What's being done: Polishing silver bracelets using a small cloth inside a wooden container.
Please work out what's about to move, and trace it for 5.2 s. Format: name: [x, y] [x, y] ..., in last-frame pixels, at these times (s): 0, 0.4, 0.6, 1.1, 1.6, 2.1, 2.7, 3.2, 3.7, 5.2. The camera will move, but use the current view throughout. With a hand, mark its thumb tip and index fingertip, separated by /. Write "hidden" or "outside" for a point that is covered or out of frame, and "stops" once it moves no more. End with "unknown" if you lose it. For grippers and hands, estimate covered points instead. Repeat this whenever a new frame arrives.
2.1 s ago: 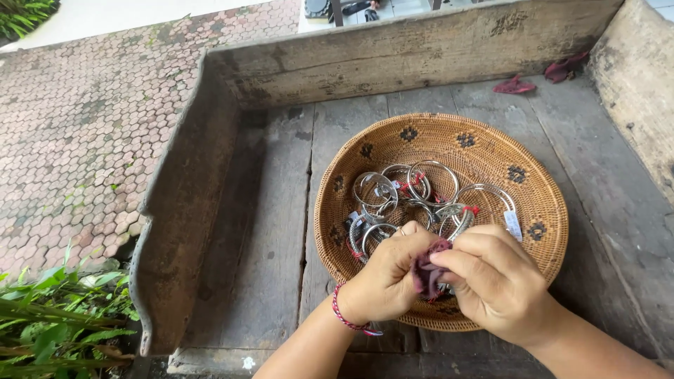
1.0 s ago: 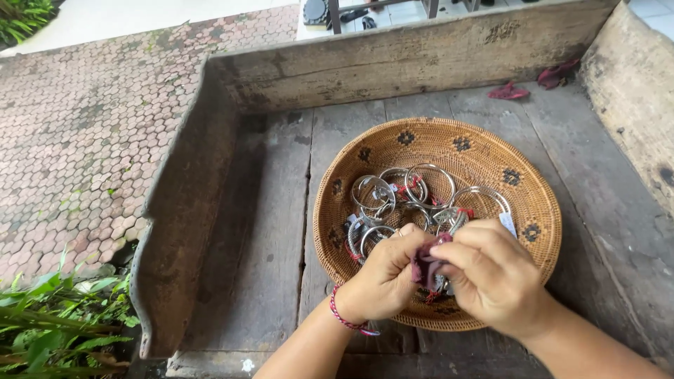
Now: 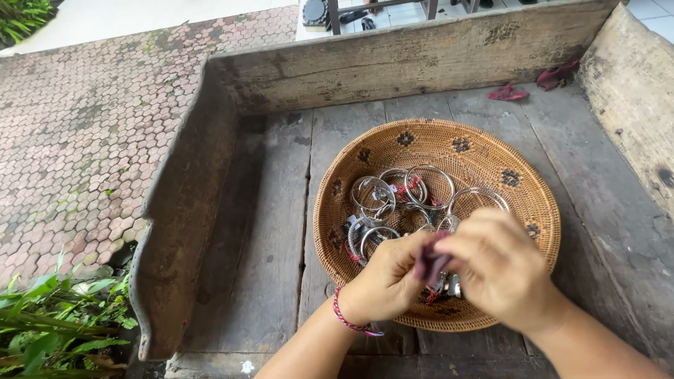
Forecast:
wide silver bracelet with red string: [446, 243] [450, 237] [454, 244] [442, 255] [442, 255] [442, 255] [442, 249] [448, 242] hidden [431, 250]
small maroon polishing cloth: [432, 260] [461, 260] [509, 207] [455, 237] [435, 270] [462, 241] [451, 238] [427, 269] [429, 265] [456, 223]
left hand: [425, 266]/[453, 249] [438, 262]/[448, 261] [443, 267]/[448, 270] [442, 267]/[438, 273] [424, 276]/[443, 279] [440, 274]/[436, 278] [445, 272]/[441, 275] [443, 270]/[441, 267] [421, 269]/[434, 285] [416, 269]/[408, 279]
right hand: [444, 258]/[443, 243] [469, 255]/[463, 246] [517, 205]/[508, 200] [469, 242]/[461, 223] [449, 277]/[441, 258] [471, 242]/[459, 229] [466, 242]/[459, 223] [445, 275]/[439, 249] [448, 270]/[435, 244] [464, 226]/[456, 216]

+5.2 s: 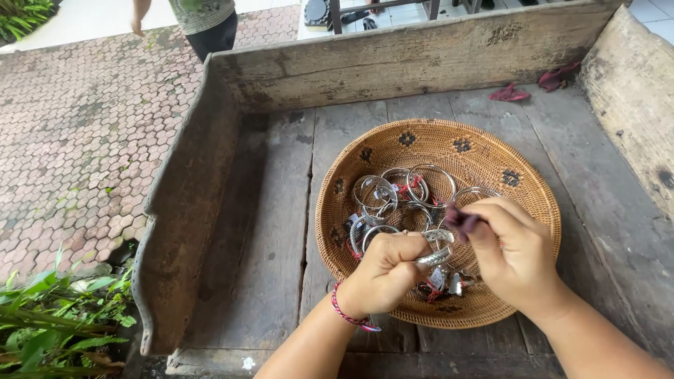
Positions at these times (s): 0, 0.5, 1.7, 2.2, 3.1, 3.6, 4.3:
wide silver bracelet with red string: [435, 248] hidden [447, 240] [443, 257] [459, 219] [414, 200] [434, 212]
small maroon polishing cloth: [460, 222] [436, 257] [427, 270] [453, 237] [473, 205] [425, 203] [440, 226]
left hand: [419, 267]/[412, 277] [442, 269]/[421, 276] [441, 270]/[433, 269] [446, 267]/[439, 277] [457, 234]/[442, 235] [425, 222]/[435, 233] [440, 236]/[439, 247]
right hand: [469, 225]/[460, 216] [455, 265]/[451, 237] [444, 273]/[439, 254] [468, 237]/[463, 225] [481, 201]/[477, 190] [435, 192]/[429, 194] [452, 214]/[445, 213]

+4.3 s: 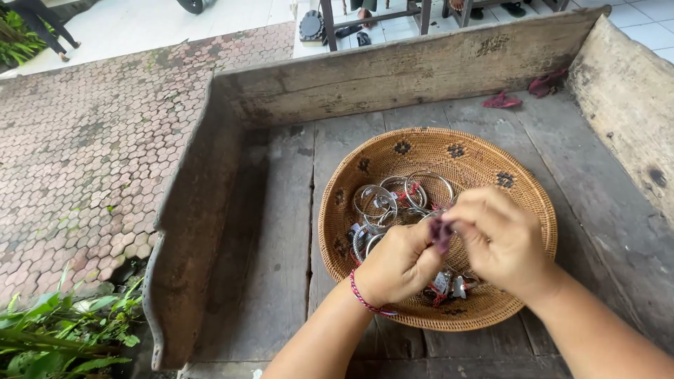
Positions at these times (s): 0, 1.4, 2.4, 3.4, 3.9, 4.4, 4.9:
wide silver bracelet with red string: [434, 219] [431, 243] [429, 248] [430, 245] [436, 239] [441, 234] [447, 229]
small maroon polishing cloth: [440, 233] [451, 241] [453, 234] [443, 242] [444, 230] [439, 237] [463, 216]
left hand: [441, 242]/[441, 253] [424, 263]/[398, 256] [420, 266]/[398, 258] [426, 255]/[424, 258] [445, 247]/[442, 247] [441, 245]/[442, 243] [446, 243]/[437, 249]
right hand: [451, 220]/[445, 219] [453, 229]/[443, 229] [451, 243]/[445, 230] [446, 242]/[437, 232] [448, 237]/[434, 228] [440, 240]/[437, 224] [457, 217]/[456, 206]

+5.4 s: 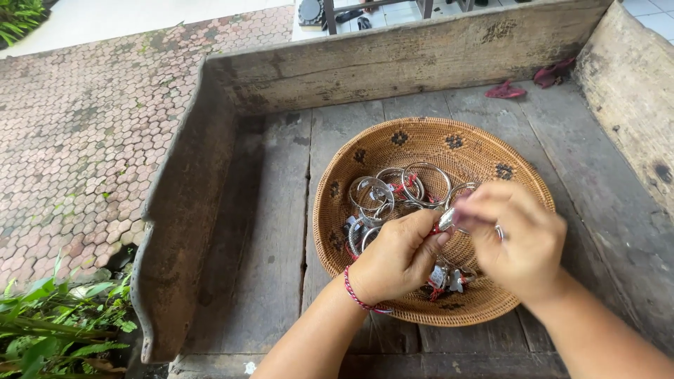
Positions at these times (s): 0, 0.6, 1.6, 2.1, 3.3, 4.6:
small maroon polishing cloth: [465, 216] [468, 211] [459, 228] [465, 215] [441, 249] [470, 216]
left hand: [445, 237]/[440, 240] [441, 242]/[433, 246] [441, 246]/[430, 250] [439, 245]/[429, 247] [442, 248]/[430, 252] [437, 242]/[423, 251]
right hand: [458, 215]/[462, 206] [461, 209]/[460, 199] [463, 221]/[456, 214] [466, 216]/[457, 203] [452, 247]/[436, 236] [474, 215]/[466, 202]

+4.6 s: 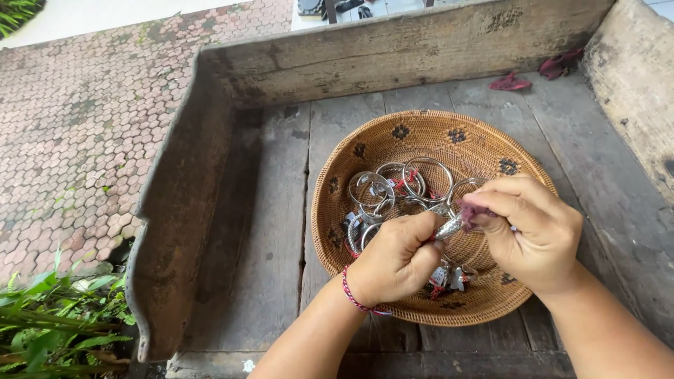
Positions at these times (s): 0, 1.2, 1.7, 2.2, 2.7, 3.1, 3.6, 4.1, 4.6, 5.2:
wide silver bracelet with red string: [449, 226] [442, 228] [447, 243] [440, 237] [442, 232] [444, 243] [442, 241] [451, 231] [455, 224] [458, 233]
small maroon polishing cloth: [474, 215] [475, 217] [470, 233] [460, 240] [454, 236] [454, 223] [453, 228] [466, 214] [484, 221] [480, 222]
left hand: [440, 241]/[424, 250] [429, 243]/[420, 251] [445, 251]/[410, 266] [447, 249]/[412, 266] [437, 229]/[415, 254] [432, 223]/[415, 251] [433, 223]/[414, 251] [442, 230]/[431, 249] [443, 228]/[438, 235] [439, 237]/[426, 253]
right hand: [479, 214]/[470, 200] [478, 224]/[465, 204] [468, 223]/[454, 217] [460, 228]/[447, 226] [451, 224]/[440, 221] [453, 223]/[443, 212] [452, 228]/[444, 217] [458, 214]/[448, 208] [474, 220]/[462, 215] [476, 224]/[451, 209]

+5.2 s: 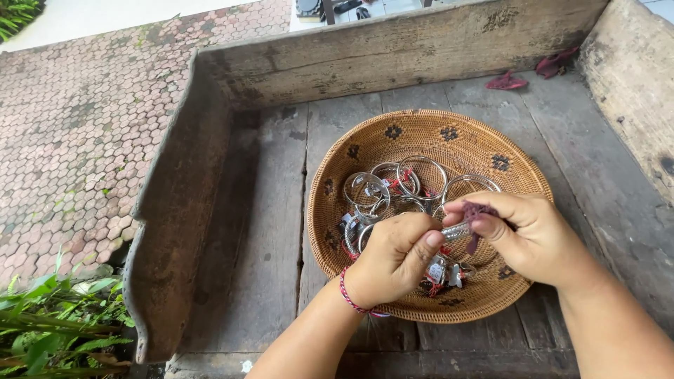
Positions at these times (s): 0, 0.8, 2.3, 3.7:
wide silver bracelet with red string: [455, 232] [443, 224] hidden [440, 236]
small maroon polishing cloth: [477, 221] [457, 229] [440, 237] [461, 228]
left hand: [436, 236]/[424, 252] [441, 228]/[425, 246] [435, 236]/[433, 241] [435, 239]/[428, 252]
right hand: [473, 223]/[449, 208] [456, 226]/[450, 209] [467, 226]/[441, 222] [482, 222]/[459, 222]

